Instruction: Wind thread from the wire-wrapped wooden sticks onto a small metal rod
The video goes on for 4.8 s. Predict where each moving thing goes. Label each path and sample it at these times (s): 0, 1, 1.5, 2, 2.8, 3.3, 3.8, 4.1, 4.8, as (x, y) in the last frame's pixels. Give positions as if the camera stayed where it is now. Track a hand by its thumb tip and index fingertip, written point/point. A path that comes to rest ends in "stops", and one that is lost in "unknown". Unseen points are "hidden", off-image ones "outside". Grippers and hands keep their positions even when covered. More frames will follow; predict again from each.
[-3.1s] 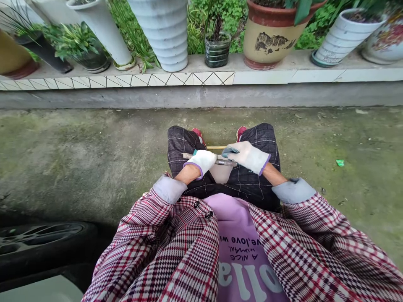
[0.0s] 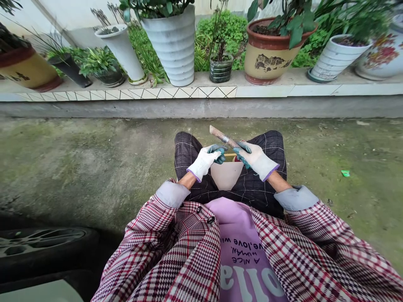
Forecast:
wire-wrapped wooden sticks: (229, 142) (235, 150) (232, 151) (237, 155) (230, 163) (238, 157) (234, 150) (235, 147) (237, 155)
left hand: (225, 151)/(226, 150) (224, 162)/(226, 158) (226, 158)/(228, 158) (228, 162)/(229, 164) (228, 162)/(228, 163) (226, 162)/(228, 162) (234, 168)/(237, 167) (231, 163)/(233, 165) (227, 162)/(229, 163)
right hand: (235, 149)/(236, 152) (242, 155)/(245, 155) (242, 157)/(244, 160) (247, 158)/(248, 159) (243, 167)/(240, 169) unknown

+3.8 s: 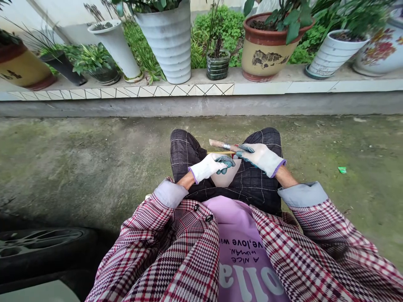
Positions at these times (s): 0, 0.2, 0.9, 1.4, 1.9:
wire-wrapped wooden sticks: (230, 148) (231, 144) (233, 152) (230, 145) (234, 137)
left hand: (230, 165)/(233, 165) (227, 161)/(229, 162) (223, 160)/(225, 160) (224, 158)/(225, 160) (227, 158)/(225, 157)
right hand: (237, 153)/(240, 156) (238, 151)/(240, 156) (240, 158)/(242, 158) (238, 152)/(240, 156) (241, 146)/(237, 149)

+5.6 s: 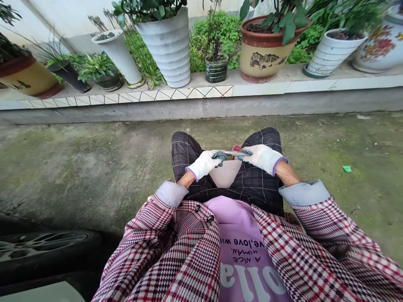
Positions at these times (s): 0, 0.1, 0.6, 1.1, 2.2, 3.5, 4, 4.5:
wire-wrapped wooden sticks: (233, 154) (231, 150) (229, 151) (232, 164) (231, 165) (233, 157) (229, 155) (234, 155)
right hand: (241, 157)/(241, 156) (242, 155)/(243, 154) (237, 158)/(240, 161) (238, 166)/(237, 166) (239, 165)/(239, 165) unknown

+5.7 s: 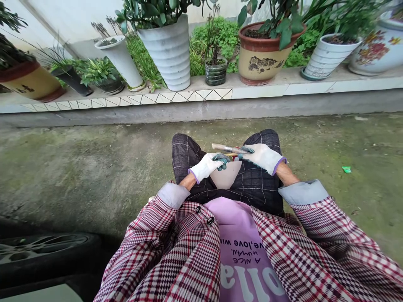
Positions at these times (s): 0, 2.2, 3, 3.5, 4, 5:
wire-wrapped wooden sticks: (231, 149) (232, 152) (230, 152) (228, 152) (226, 151) (226, 157)

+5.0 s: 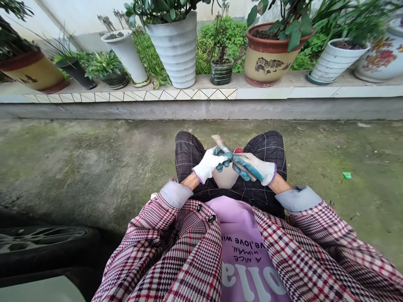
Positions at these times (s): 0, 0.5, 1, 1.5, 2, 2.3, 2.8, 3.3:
wire-wrapped wooden sticks: (230, 156) (236, 152) (235, 169) (233, 156) (234, 171) (236, 151) (230, 172) (236, 160)
left hand: (232, 157)/(229, 156) (230, 157)/(228, 158) (228, 169)/(228, 170) (229, 163)/(230, 163) (227, 168)/(229, 169) (229, 164)/(234, 162) (226, 162)/(228, 162) (227, 164)/(229, 164)
right hand: (230, 159)/(231, 165) (239, 155)/(237, 162) unknown

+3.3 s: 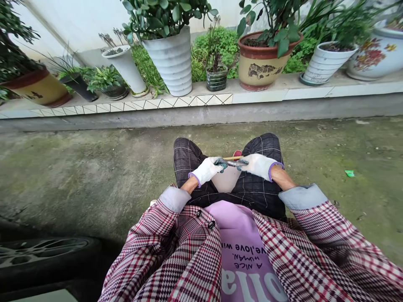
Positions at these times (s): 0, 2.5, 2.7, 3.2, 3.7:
wire-wrapped wooden sticks: (233, 164) (232, 161) (238, 148) (230, 177) (237, 150)

